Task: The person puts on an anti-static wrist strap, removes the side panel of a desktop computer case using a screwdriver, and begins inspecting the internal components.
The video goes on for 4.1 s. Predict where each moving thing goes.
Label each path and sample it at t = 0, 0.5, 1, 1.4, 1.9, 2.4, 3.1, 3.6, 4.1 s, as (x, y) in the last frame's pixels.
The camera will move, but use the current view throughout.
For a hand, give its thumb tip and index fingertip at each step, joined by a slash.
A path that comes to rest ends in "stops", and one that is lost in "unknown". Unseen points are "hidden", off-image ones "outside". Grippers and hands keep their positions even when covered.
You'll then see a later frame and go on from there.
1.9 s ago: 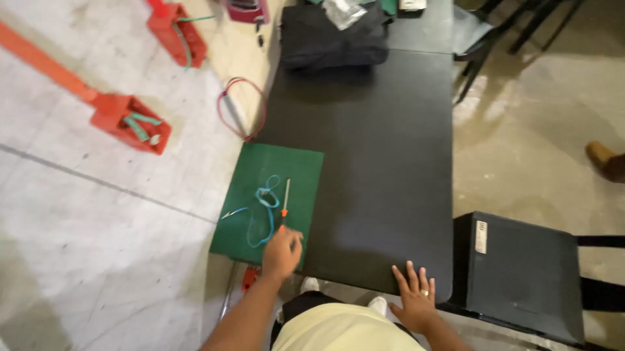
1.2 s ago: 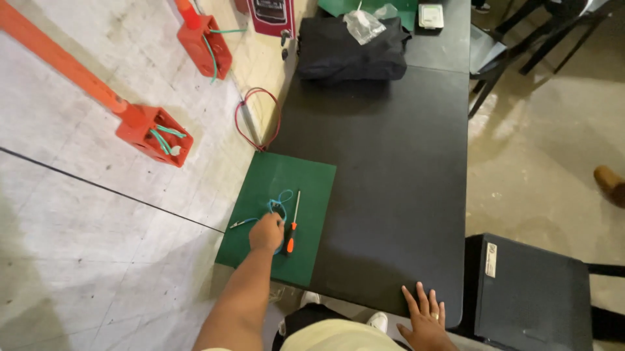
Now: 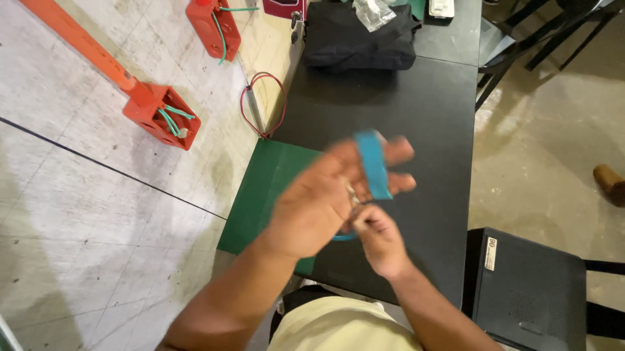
blue anti-static strap with coiled cord: (369, 180) (336, 183) (412, 248) (372, 237) (391, 226) (393, 244) (404, 241) (386, 256) (408, 274)
left hand: (342, 181)/(379, 142) (225, 126)/(224, 97) (320, 229)/(334, 199) (328, 191)/(348, 168) (383, 226)/(398, 205) (389, 236)/(400, 219) (411, 195)/(416, 156) (408, 174)/(414, 166) (415, 182)/(421, 218)
right hand: (356, 223)/(358, 228) (452, 282)/(443, 300) (487, 281)/(500, 300) (412, 279)/(406, 297) (390, 243)/(400, 219) (399, 246)/(397, 245) (406, 257)/(398, 258) (400, 265)/(385, 262) (396, 284)/(387, 281)

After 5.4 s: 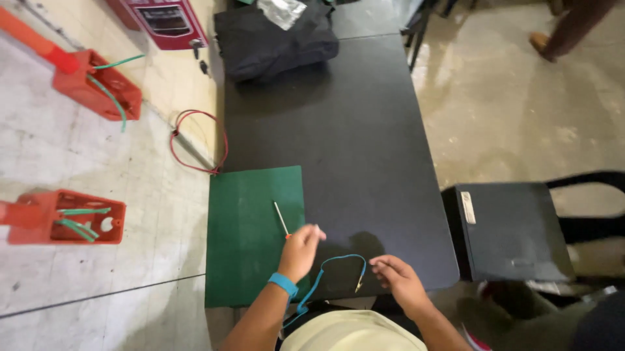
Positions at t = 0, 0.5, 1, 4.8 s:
orange and black screwdriver: (287, 234) (294, 234) (278, 245) (276, 225)
blue anti-static strap with coiled cord: (312, 288) (318, 283) (340, 272) (396, 258)
black desktop computer case: (510, 232) (510, 232) (510, 232) (420, 174)
left hand: (315, 228)/(323, 238) (296, 240)/(289, 246) (277, 253)/(271, 256) (370, 163)/(361, 168)
right hand: (378, 265)/(371, 264) (370, 290)/(351, 283) (410, 248)/(407, 250) (431, 279)/(432, 279)

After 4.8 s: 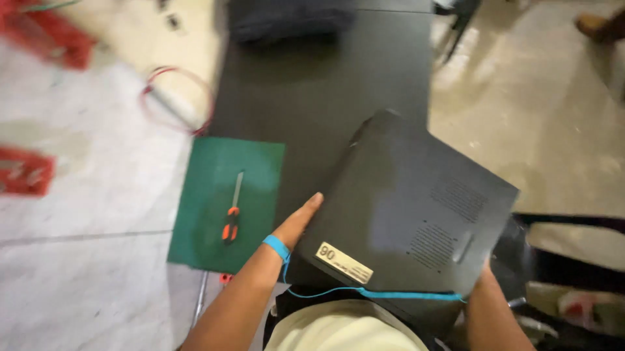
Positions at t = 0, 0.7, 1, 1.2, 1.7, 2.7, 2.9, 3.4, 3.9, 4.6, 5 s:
blue anti-static strap with coiled cord: (376, 293) (361, 310) (366, 303) (367, 300) (337, 319) (332, 317) (325, 343) (345, 318) (337, 325) (333, 327) (348, 345)
black desktop computer case: (405, 214) (350, 238) (350, 234) (350, 232) (354, 234) (353, 226) (349, 229) (353, 225) (354, 226) (356, 224) (360, 245)
left hand: (335, 195)/(336, 195) (277, 219)/(294, 228) (275, 224)/(290, 235) (273, 231)/(286, 243) (245, 231)/(256, 254) (278, 282)/(272, 262) (275, 282)/(269, 259) (289, 292)/(276, 260) (281, 281)/(276, 255) (299, 292)/(279, 253) (283, 253)/(266, 233)
right hand: (407, 328)/(410, 328) (395, 246)/(397, 251) (399, 223)/(399, 229) (413, 215)/(411, 221) (485, 292)/(487, 305) (426, 284)/(421, 286) (428, 288)/(423, 288) (432, 283)/(442, 278) (429, 283)/(437, 278) (431, 278)/(417, 263) (459, 275)/(449, 256)

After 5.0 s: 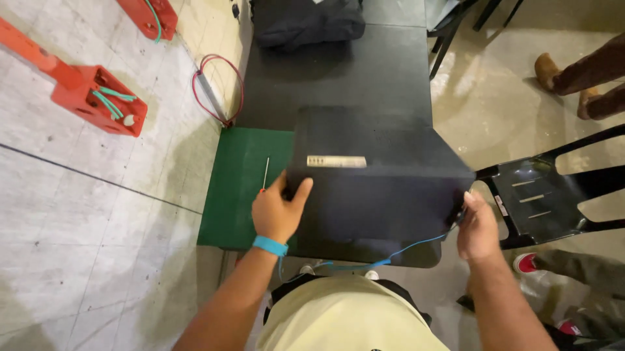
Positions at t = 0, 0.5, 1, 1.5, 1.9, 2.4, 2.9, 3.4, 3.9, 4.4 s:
blue anti-static strap with coiled cord: (371, 264) (346, 187) (348, 196) (344, 275) (335, 273) (338, 277) (370, 209) (390, 245) (399, 253) (375, 247)
black desktop computer case: (379, 175) (378, 111) (379, 103) (365, 183) (367, 174) (367, 178) (366, 181) (367, 178) (391, 182) (384, 172)
left hand: (314, 183)/(293, 172) (306, 128)/(293, 108) (306, 117)/(293, 100) (294, 215)/(283, 191) (305, 228)/(298, 206) (308, 236)/(295, 217) (336, 238)/(337, 235) (319, 216)/(315, 215) (351, 222)/(322, 205) (322, 180)/(310, 161)
right hand: (464, 188)/(454, 178) (456, 116)/(450, 128) (457, 123)/(452, 119) (429, 234)/(438, 241) (415, 241)/(422, 242) (423, 249)/(428, 229) (420, 115)/(426, 123) (441, 143)/(442, 150) (477, 175)/(471, 173) (467, 203)/(478, 217)

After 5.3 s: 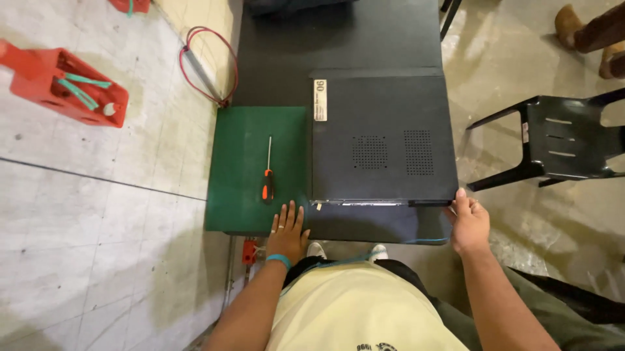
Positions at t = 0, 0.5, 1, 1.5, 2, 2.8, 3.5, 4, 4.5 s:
blue anti-static strap with coiled cord: (347, 260) (344, 263) (313, 266) (327, 263) (329, 260) (330, 255) (358, 241) (347, 228) (340, 241)
small beige scrap: (318, 207) (318, 207) (317, 207) (310, 208) (280, 192) (269, 188) stops
left hand: (309, 231)/(301, 208) (297, 219)/(297, 206) (320, 213)/(319, 211) (310, 209)/(311, 207) (281, 193)/(280, 193) (296, 192)/(297, 180) (310, 180)/(300, 157) (315, 162)/(305, 143) (312, 162)/(303, 143)
right hand: (461, 190)/(455, 204) (475, 221)/(457, 228) (389, 244)/(384, 253) (403, 245)/(396, 252) (400, 239)/(394, 247) (388, 236)/(378, 237) (470, 215)/(458, 208) (456, 187)/(448, 190) (437, 217)/(428, 224)

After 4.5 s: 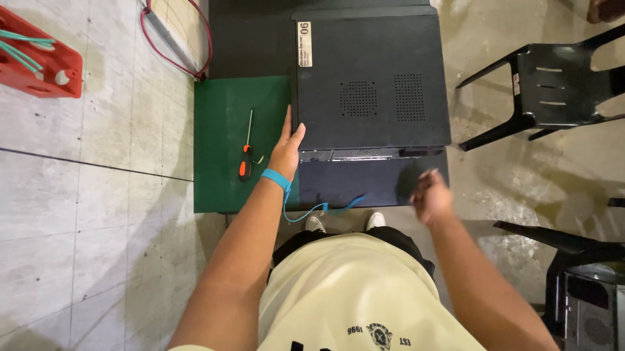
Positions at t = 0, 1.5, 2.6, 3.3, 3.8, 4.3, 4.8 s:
blue anti-static strap with coiled cord: (337, 209) (346, 196) (333, 194) (331, 193) (327, 192) (322, 198) (322, 198)
left hand: (301, 126)/(289, 107) (305, 135)/(292, 115) (304, 134)/(292, 115) (303, 133)/(293, 113) (304, 133)/(292, 114) (274, 169)/(275, 172) (245, 163)/(240, 166)
right hand: (434, 174)/(425, 182) (442, 172)/(433, 171) (387, 170)/(382, 169) (386, 166)/(382, 165) (388, 166)/(383, 164) (415, 187)/(406, 191) (409, 196)/(402, 197)

